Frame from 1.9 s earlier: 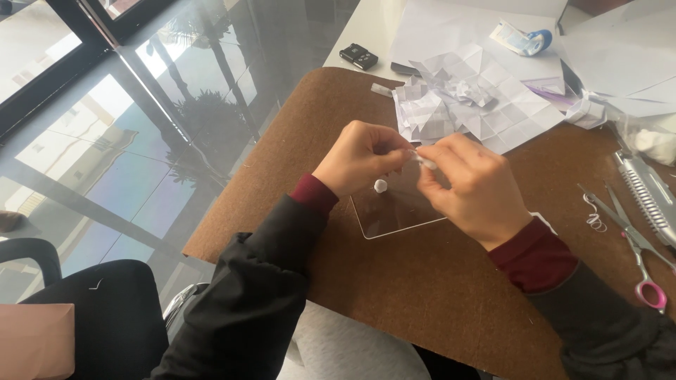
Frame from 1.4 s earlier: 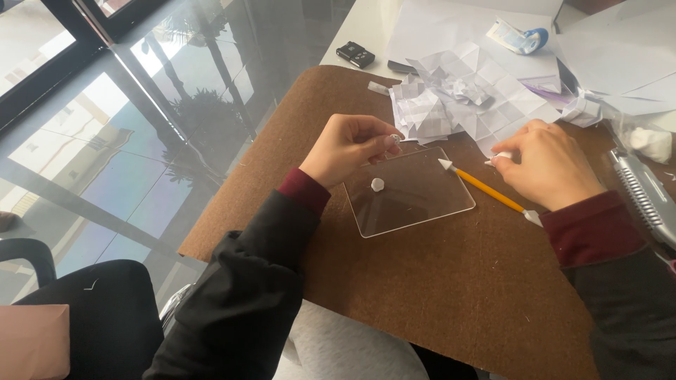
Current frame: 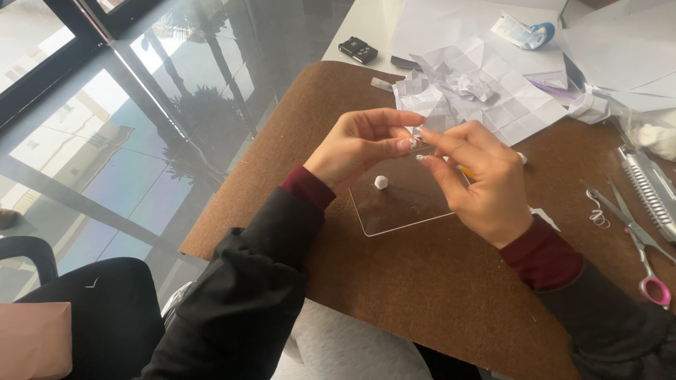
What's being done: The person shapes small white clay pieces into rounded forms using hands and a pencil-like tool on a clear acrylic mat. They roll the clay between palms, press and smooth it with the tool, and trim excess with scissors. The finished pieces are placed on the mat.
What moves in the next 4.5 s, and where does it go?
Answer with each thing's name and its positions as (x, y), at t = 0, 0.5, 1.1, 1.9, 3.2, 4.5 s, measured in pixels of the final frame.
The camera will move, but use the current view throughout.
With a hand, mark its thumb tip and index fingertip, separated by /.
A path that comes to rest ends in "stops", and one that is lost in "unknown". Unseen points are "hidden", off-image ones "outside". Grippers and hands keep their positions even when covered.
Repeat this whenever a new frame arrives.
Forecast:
left hand: (417, 143)/(422, 121) (412, 135)/(413, 132) (383, 93)/(380, 141) (451, 168)/(465, 141) (386, 213)/(360, 165) (385, 214)/(360, 165)
right hand: (424, 153)/(420, 135) (444, 141)/(435, 134) (444, 144)/(432, 137) (433, 162)/(426, 145) (424, 219)/(415, 186) (426, 225)/(417, 194)

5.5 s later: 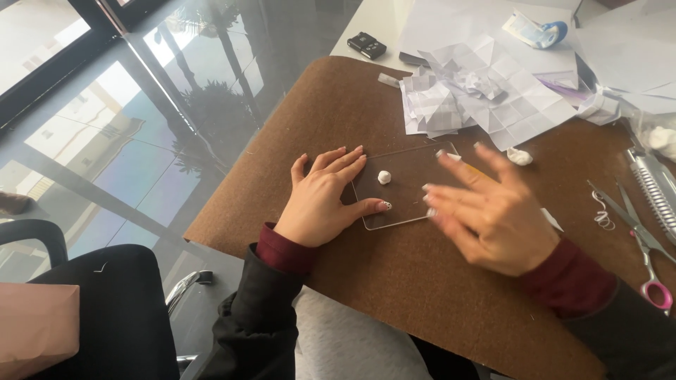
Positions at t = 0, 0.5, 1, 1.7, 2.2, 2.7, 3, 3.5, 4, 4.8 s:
orange sculpting tool with white tips: (516, 191) (516, 191) (516, 191) (516, 191) (516, 191) (516, 191) (529, 179) (506, 238) (490, 247) (498, 260)
small white clay piece: hidden hidden hidden hidden hidden hidden hidden (391, 202) (401, 211) (406, 212)
left hand: (387, 207)/(366, 160) (387, 208)/(365, 159) (386, 207)/(365, 159) (409, 185)/(394, 146) (435, 197)/(432, 207) (434, 200)/(445, 204) (441, 221)/(445, 214) (381, 196)/(394, 195) (393, 200)/(404, 208) (397, 207)/(409, 202)
right hand: (428, 218)/(421, 199) (427, 216)/(430, 187) (424, 221)/(427, 185) (428, 220)/(425, 182) (475, 231)/(427, 191) (498, 183)/(495, 158) (509, 183)/(488, 154) (468, 234)/(435, 225) (450, 234)/(419, 232) (444, 232)/(411, 243)

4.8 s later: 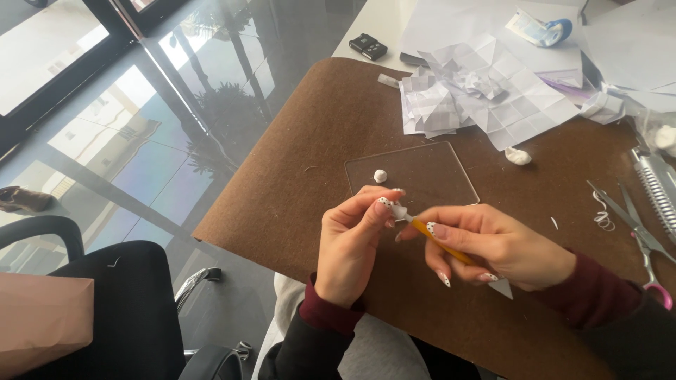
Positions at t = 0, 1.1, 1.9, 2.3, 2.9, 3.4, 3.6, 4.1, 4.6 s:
orange sculpting tool with white tips: (453, 250) (473, 256) (477, 259) (490, 261) (475, 264) (478, 265) (477, 266) (474, 265) (484, 268)
small white clay piece: (395, 209) (404, 211) (419, 215) (415, 207) (423, 219) (421, 223) (415, 217) (417, 221) (420, 226)
left hand: (385, 203)/(398, 199) (404, 210)/(413, 196) (411, 208)/(420, 199) (412, 208)/(417, 191) (420, 216)/(428, 196) (417, 218)/(426, 207) (411, 213)/(419, 200) (414, 221)/(421, 211) (412, 219)/(418, 213)
right hand: (433, 229)/(402, 240) (431, 224)/(417, 250) (431, 213)/(422, 241) (435, 216)/(429, 237) (436, 216)/(429, 245) (439, 224)/(433, 244) (436, 233)/(433, 245) (436, 230)/(426, 251) (436, 227)/(425, 259)

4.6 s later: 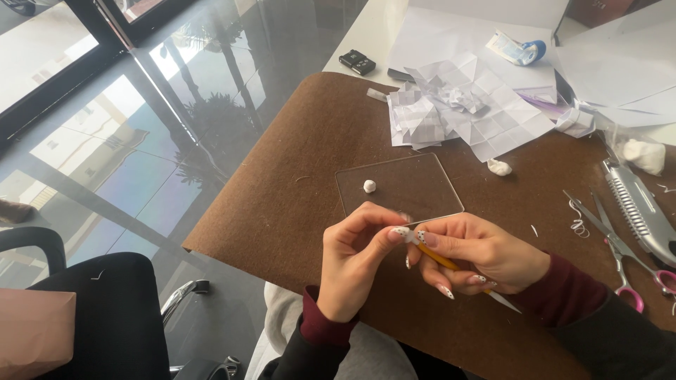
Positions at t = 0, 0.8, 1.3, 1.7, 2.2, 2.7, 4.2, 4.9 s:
orange sculpting tool with white tips: (458, 269) (455, 262) (454, 253) (451, 243) (460, 224) (486, 205) hidden (526, 217)
small white clay piece: (408, 234) (405, 229) (384, 213) (388, 217) hidden hidden (446, 211) (420, 202)
left hand: (399, 228)/(405, 222) (404, 225)/(410, 214) (371, 209)/(392, 204) (376, 214)/(397, 208) (371, 206)/(371, 247) (395, 214)/(409, 220) (444, 205)/(447, 216) (389, 229)/(341, 169)
right hand: (423, 235)/(413, 266) (422, 230)/(414, 251) (426, 230)/(419, 239) (426, 227)/(423, 224) (430, 208)/(422, 212) (460, 191)/(450, 188) (458, 202)/(449, 180) (422, 199)/(418, 200)

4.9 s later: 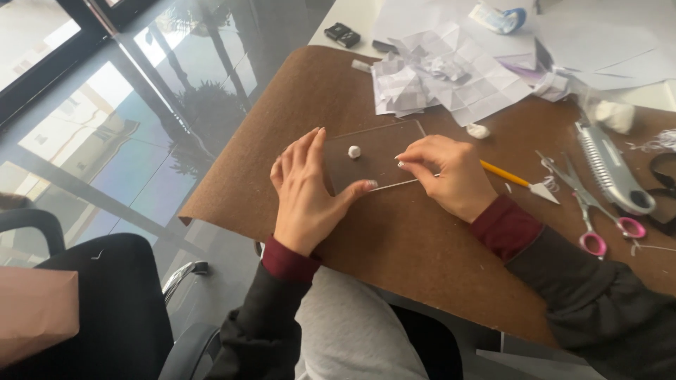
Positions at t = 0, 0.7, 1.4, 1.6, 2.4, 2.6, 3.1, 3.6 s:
small white clay piece: (401, 164) hidden hidden hidden hidden hidden (357, 138) (371, 144)
round white clay ball: (354, 152) (354, 152) (354, 152) (354, 152) (354, 148) (354, 146) (354, 143) (371, 150)
left hand: (372, 187)/(325, 133) (374, 189)/(330, 146) (375, 190)/(331, 146) (375, 189)/(331, 146) (352, 169)/(331, 145) (352, 168)/(334, 147) (346, 157)/(330, 131) (372, 157)/(363, 137)
right hand: (403, 161)/(399, 161) (398, 183)/(394, 160) (390, 184)/(396, 154) (397, 182)/(394, 161) (346, 148)/(358, 139) (350, 142)/(369, 141) (357, 136)/(353, 133) (380, 136)/(372, 155)

